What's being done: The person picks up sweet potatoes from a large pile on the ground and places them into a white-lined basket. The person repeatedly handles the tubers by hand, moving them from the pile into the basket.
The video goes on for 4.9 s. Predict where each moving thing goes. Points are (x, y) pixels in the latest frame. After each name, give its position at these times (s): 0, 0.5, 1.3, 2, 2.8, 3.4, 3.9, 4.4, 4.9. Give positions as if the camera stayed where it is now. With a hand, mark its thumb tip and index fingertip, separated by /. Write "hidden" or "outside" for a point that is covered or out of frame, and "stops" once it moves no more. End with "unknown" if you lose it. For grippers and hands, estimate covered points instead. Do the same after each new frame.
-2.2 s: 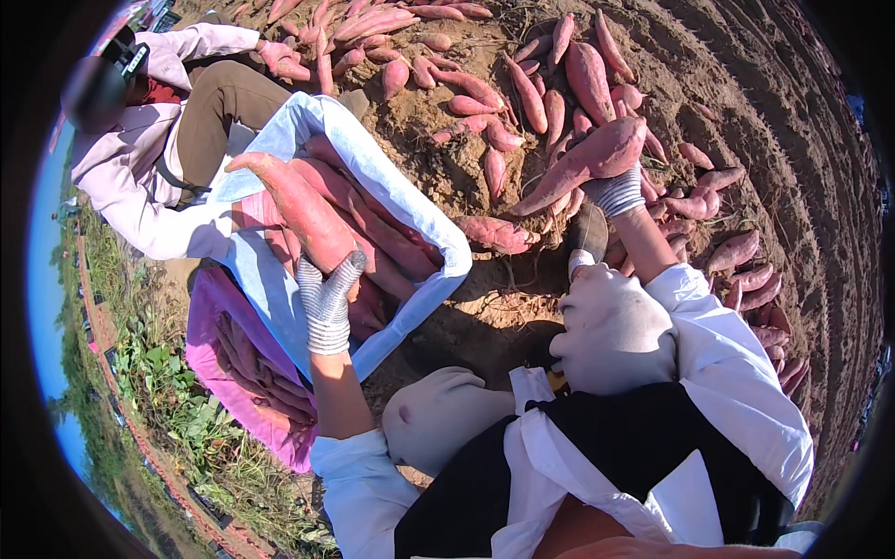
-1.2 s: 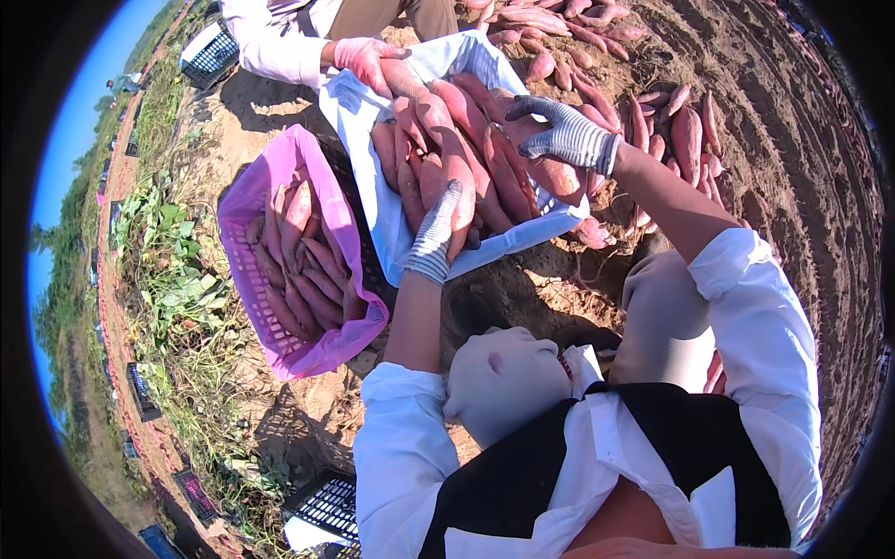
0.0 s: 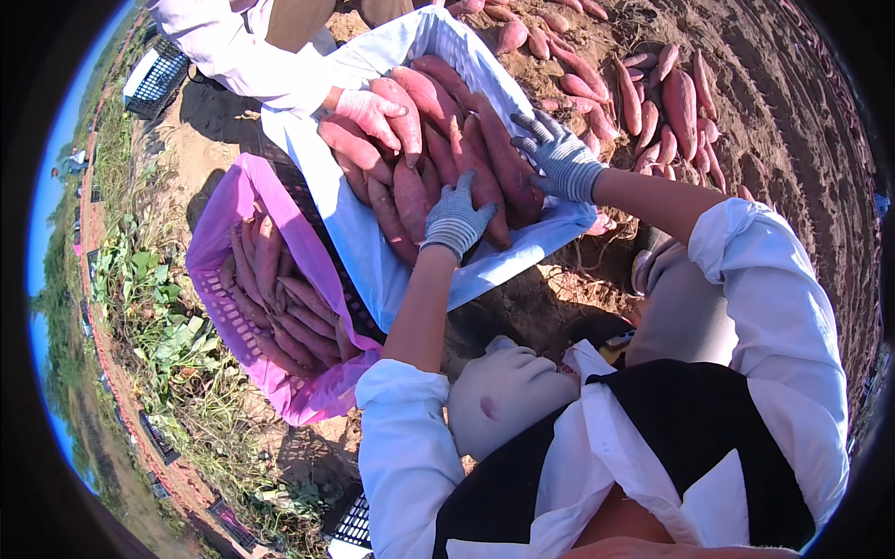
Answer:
white-lined black basket: (427, 168) (434, 178) (422, 164) (419, 148) (397, 157) (428, 171) (428, 161) stops
tapered pink sweet potato: hidden hidden (650, 189) (650, 189) (650, 189) (650, 189) (650, 189) (637, 175) (627, 226)
left hand: (492, 208)/(467, 172) (483, 309)/(467, 275) (466, 290)/(456, 261) (454, 256)/(450, 233) (439, 260)/(414, 236) (521, 286)/(526, 249) (615, 283)/(621, 259) (623, 217)/(630, 189) (602, 270)/(606, 266)
right hand: (535, 176)/(517, 139) (517, 151)/(495, 113) (692, 250)/(692, 245) (616, 404)/(607, 401) (631, 399)/(624, 400) (821, 439)/(843, 414) (797, 374)/(812, 346) (678, 306)/(677, 301) (647, 275)/(640, 272)

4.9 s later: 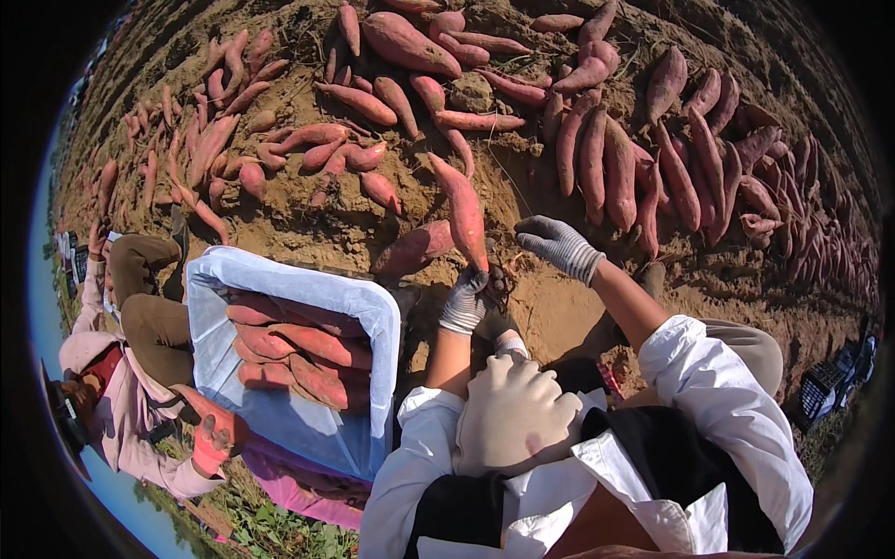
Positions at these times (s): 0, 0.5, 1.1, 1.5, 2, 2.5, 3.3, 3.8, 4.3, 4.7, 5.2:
tapered pink sweet potato: (463, 212) (544, 205) (495, 216) (447, 247) (468, 264) (464, 265) (421, 295) (287, 420) (289, 402) (282, 408) (286, 458)
long slender sweet potato: (592, 164) (592, 164) (592, 164) (592, 164) (580, 150) (493, 252) (486, 252) (287, 376) (319, 336) stops
long reddish sweet potato: hidden hidden hidden hidden hidden (568, 137) (615, 165) (620, 191) (626, 223) (598, 224) (356, 378)
left hand: (481, 274)/(488, 257) (513, 271)/(517, 281) (509, 252)/(492, 224) (459, 251)/(454, 228) (454, 254)/(456, 230) (444, 262)/(452, 236) (428, 275)/(457, 239) (255, 406)/(269, 366) (296, 379)/(292, 386) (329, 380)/(299, 391) (339, 376)/(350, 324)
right hand: (518, 239)/(517, 233) (541, 213)/(533, 210) (502, 259)/(509, 233) (574, 184)/(600, 171) (568, 188)/(593, 174) (510, 208)/(520, 202) (604, 246)/(615, 222) (638, 229)/(632, 218) (642, 255)/(635, 240) (617, 255)/(614, 239) (479, 401)/(459, 339)

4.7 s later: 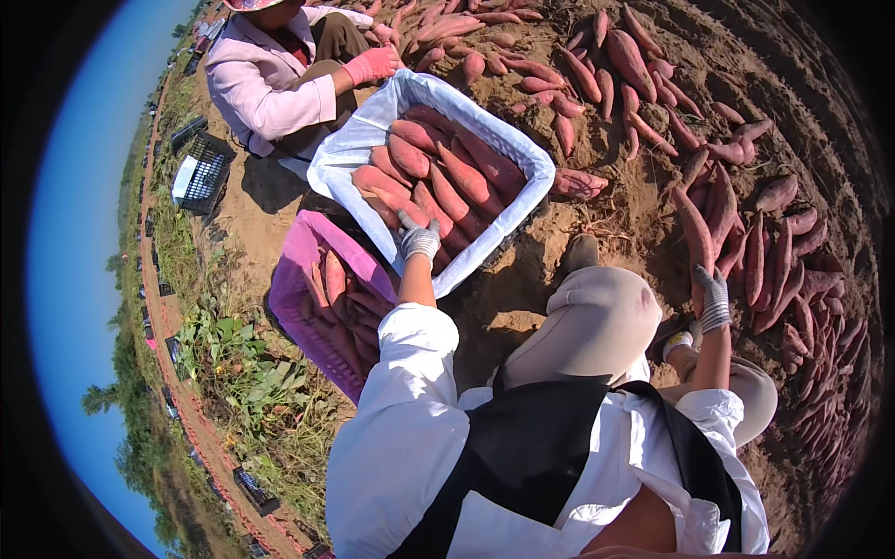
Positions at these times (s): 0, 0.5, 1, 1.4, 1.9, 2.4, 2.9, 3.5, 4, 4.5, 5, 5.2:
long reddish sweet potato: (695, 238) (531, 171) (431, 179) (430, 189) (454, 179) (454, 179) hidden hidden hidden hidden hidden hidden
large thick sweet potato: (722, 210) (722, 210) (722, 210) (722, 210) (726, 215) (695, 182) (478, 163) (448, 180) (447, 178) (454, 179) (389, 165) (386, 168)
left hand: (435, 219)/(398, 214) (525, 159)/(537, 153) (431, 184)/(399, 177) (436, 191)/(415, 178) (483, 172)/(469, 148) (646, 214)/(641, 185) (478, 158)/(460, 150) (454, 182)/(421, 173) (478, 199)/(422, 178) (477, 186)/(424, 157) (365, 171)/(371, 146) (374, 167)/(362, 155)
right hand: (697, 268)/(697, 262) (612, 219)/(625, 174) (659, 259)/(659, 254) (657, 257)/(658, 257) (698, 249)/(719, 253) (673, 232)/(674, 222) (639, 258)/(642, 239) (641, 253)/(646, 238) (636, 257)/(641, 241) (636, 257)/(638, 242) (641, 259)/(645, 246) (640, 262)/(643, 250)

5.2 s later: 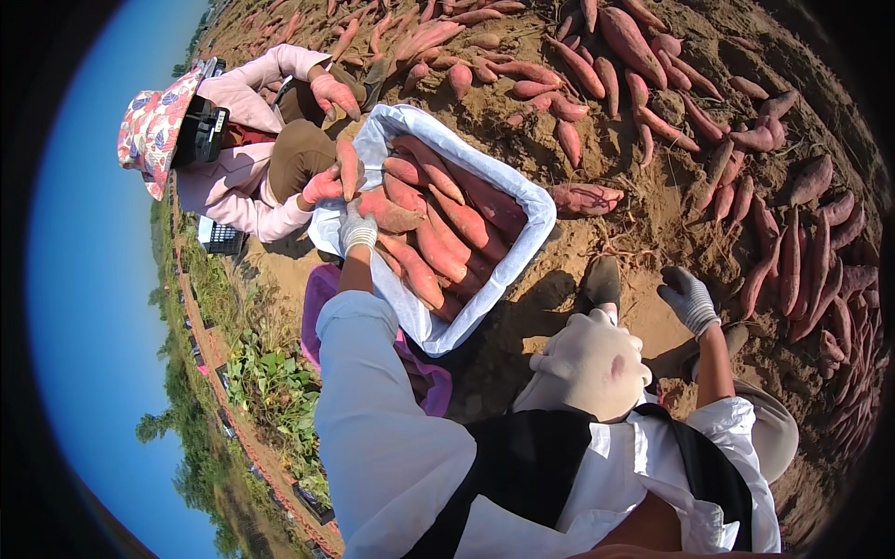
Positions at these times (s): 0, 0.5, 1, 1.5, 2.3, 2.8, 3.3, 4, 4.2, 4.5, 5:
large thick sweet potato: (385, 212) (375, 212) (394, 197) (408, 184) (408, 173) (406, 190) stops
thin sweet potato with crooked tip: (758, 278) (758, 278) (758, 278) (758, 278) (758, 278) (762, 261) (722, 228) (645, 216) stops
large pointed sweet potato: hidden hidden hidden hidden hidden (777, 237) (777, 237) (763, 233) (757, 235) (710, 250) (660, 251)
left hand: (372, 213)/(358, 201) (419, 217)/(384, 216) (406, 217)/(398, 198) (420, 197)/(395, 192) (442, 166)/(412, 162) (669, 260)/(674, 247) (658, 267)/(663, 261) (647, 260)/(652, 255) (648, 259)/(653, 254) (654, 258)/(656, 243) (640, 280)/(638, 250)
right hand: (661, 290)/(665, 273) (650, 291)/(655, 276) (650, 287)/(654, 272) (655, 287)/(660, 272) (656, 303)/(663, 287) (745, 267)/(763, 269) (719, 241)/(719, 235) (757, 252)/(775, 246) (749, 254)/(768, 255) (703, 257)/(710, 256) (717, 220)/(729, 218)

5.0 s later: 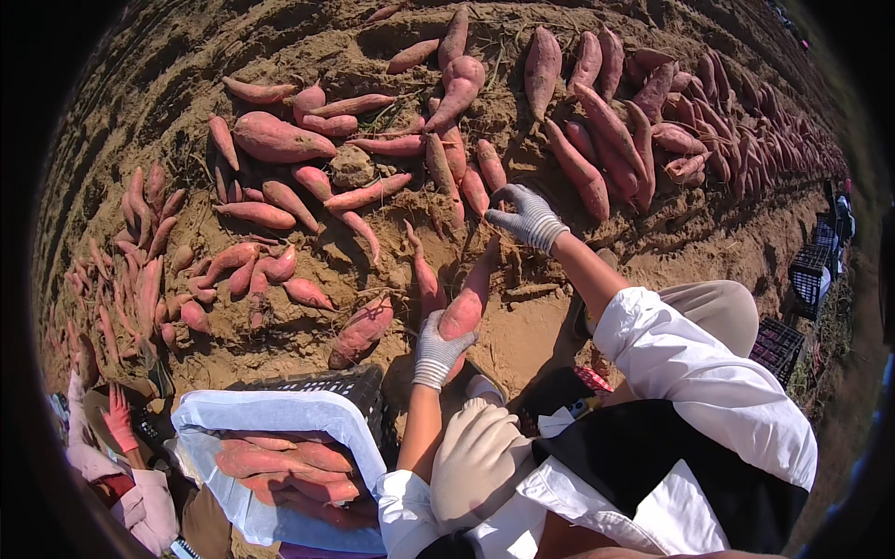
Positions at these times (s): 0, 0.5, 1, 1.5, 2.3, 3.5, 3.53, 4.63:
large pointed sweet potato: (466, 307) (415, 319) (337, 426) (290, 442) (286, 412) (296, 445) stops
elongated pink sweet potato: (578, 170) (571, 160) (547, 247) (558, 267) (549, 288) (332, 500) (331, 503) (291, 462)
left hand: (475, 338)/(449, 312) (403, 340)/(427, 322) (335, 442)/(344, 399) (285, 439)/(285, 445) (300, 401)/(283, 423) (336, 504)/(359, 472) (335, 507)/(355, 475) (294, 458)/(300, 449)
right hand: (489, 219)/(499, 198) (571, 174)/(582, 149) (549, 256)/(545, 229) (558, 278)/(551, 246) (547, 298)/(537, 266) (562, 263)/(544, 254) (562, 263)/(544, 254) (551, 274)/(538, 266)

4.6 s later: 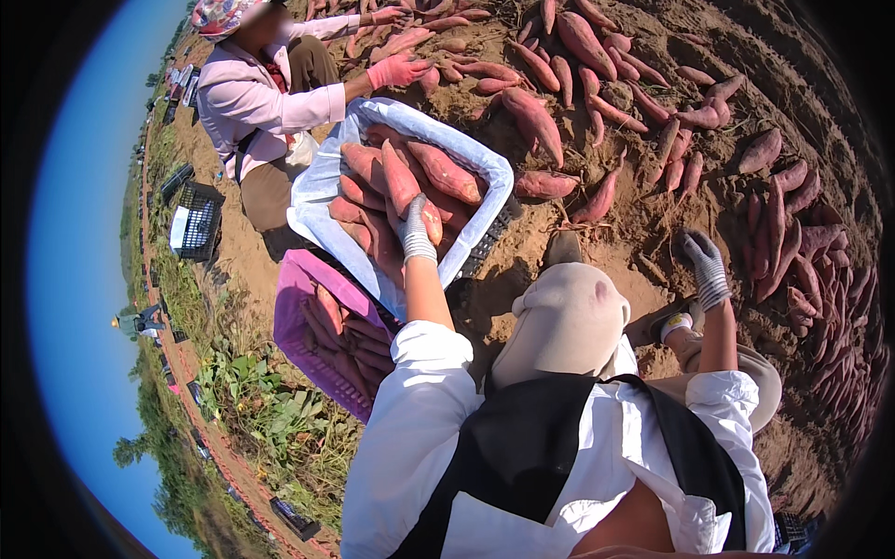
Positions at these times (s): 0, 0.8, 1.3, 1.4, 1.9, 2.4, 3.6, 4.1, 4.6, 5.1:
elongated pink sweet potato: (408, 193) (431, 190) (430, 192) (432, 191) (432, 191) (432, 191) hidden hidden hidden hidden
long narrow pink sweet potato: (775, 224) (775, 224) (775, 224) (775, 224) (775, 224) (775, 224) (690, 230) (691, 213) (702, 205) (692, 218)
plump dirt-specked sweet potato: (790, 177) (790, 177) (790, 177) (790, 177) (790, 177) (790, 177) (790, 177) (785, 183) (742, 242) (758, 232)
left hand: (417, 191)/(417, 200) (444, 185)/(408, 194) (442, 201)/(417, 190) (461, 208)/(443, 191) (619, 189)/(625, 169) (678, 288)/(680, 273) (680, 256)/(671, 230) (687, 237)/(678, 220) (702, 232)/(692, 217) (691, 243)/(679, 228)
right hand: (687, 238)/(681, 231) (671, 245)/(668, 238) (670, 247)/(668, 239) (677, 249)/(676, 240) (765, 296)/(766, 286) (727, 322)/(725, 320) (767, 189)/(773, 186) (770, 190)/(768, 187) (754, 267)/(736, 251) (745, 240)/(739, 243)

